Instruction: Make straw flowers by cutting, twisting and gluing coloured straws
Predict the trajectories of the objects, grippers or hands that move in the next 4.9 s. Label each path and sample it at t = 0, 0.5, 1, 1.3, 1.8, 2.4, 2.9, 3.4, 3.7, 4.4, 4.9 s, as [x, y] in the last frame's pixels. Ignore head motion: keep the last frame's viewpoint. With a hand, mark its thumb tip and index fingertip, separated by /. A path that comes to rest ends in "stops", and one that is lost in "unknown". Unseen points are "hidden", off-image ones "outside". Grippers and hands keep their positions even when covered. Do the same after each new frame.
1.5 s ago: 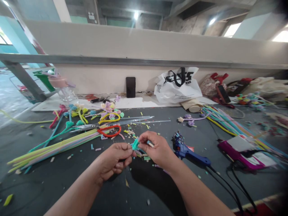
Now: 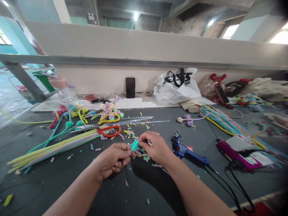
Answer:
blue hot glue gun: [184, 151] [184, 151] [184, 151] [184, 151] [184, 151] [184, 151] [184, 151] [184, 151] [184, 151] [181, 149] [170, 164]
left hand: [133, 152]/[134, 156] [133, 150]/[131, 159] [127, 146]/[127, 152] [127, 146]/[127, 153] [128, 147]/[129, 154] [131, 150]/[131, 157] [130, 149]/[131, 156] [128, 149]/[130, 153] stops
right hand: [140, 143]/[141, 145] [146, 134]/[143, 134] [149, 139]/[147, 140] [147, 147]/[145, 147] [145, 142]/[142, 143] [140, 141]/[143, 141] [140, 141]/[143, 143] [144, 136]/[146, 139] [146, 136]/[146, 140] [193, 157]/[186, 144] [166, 168]/[165, 158]

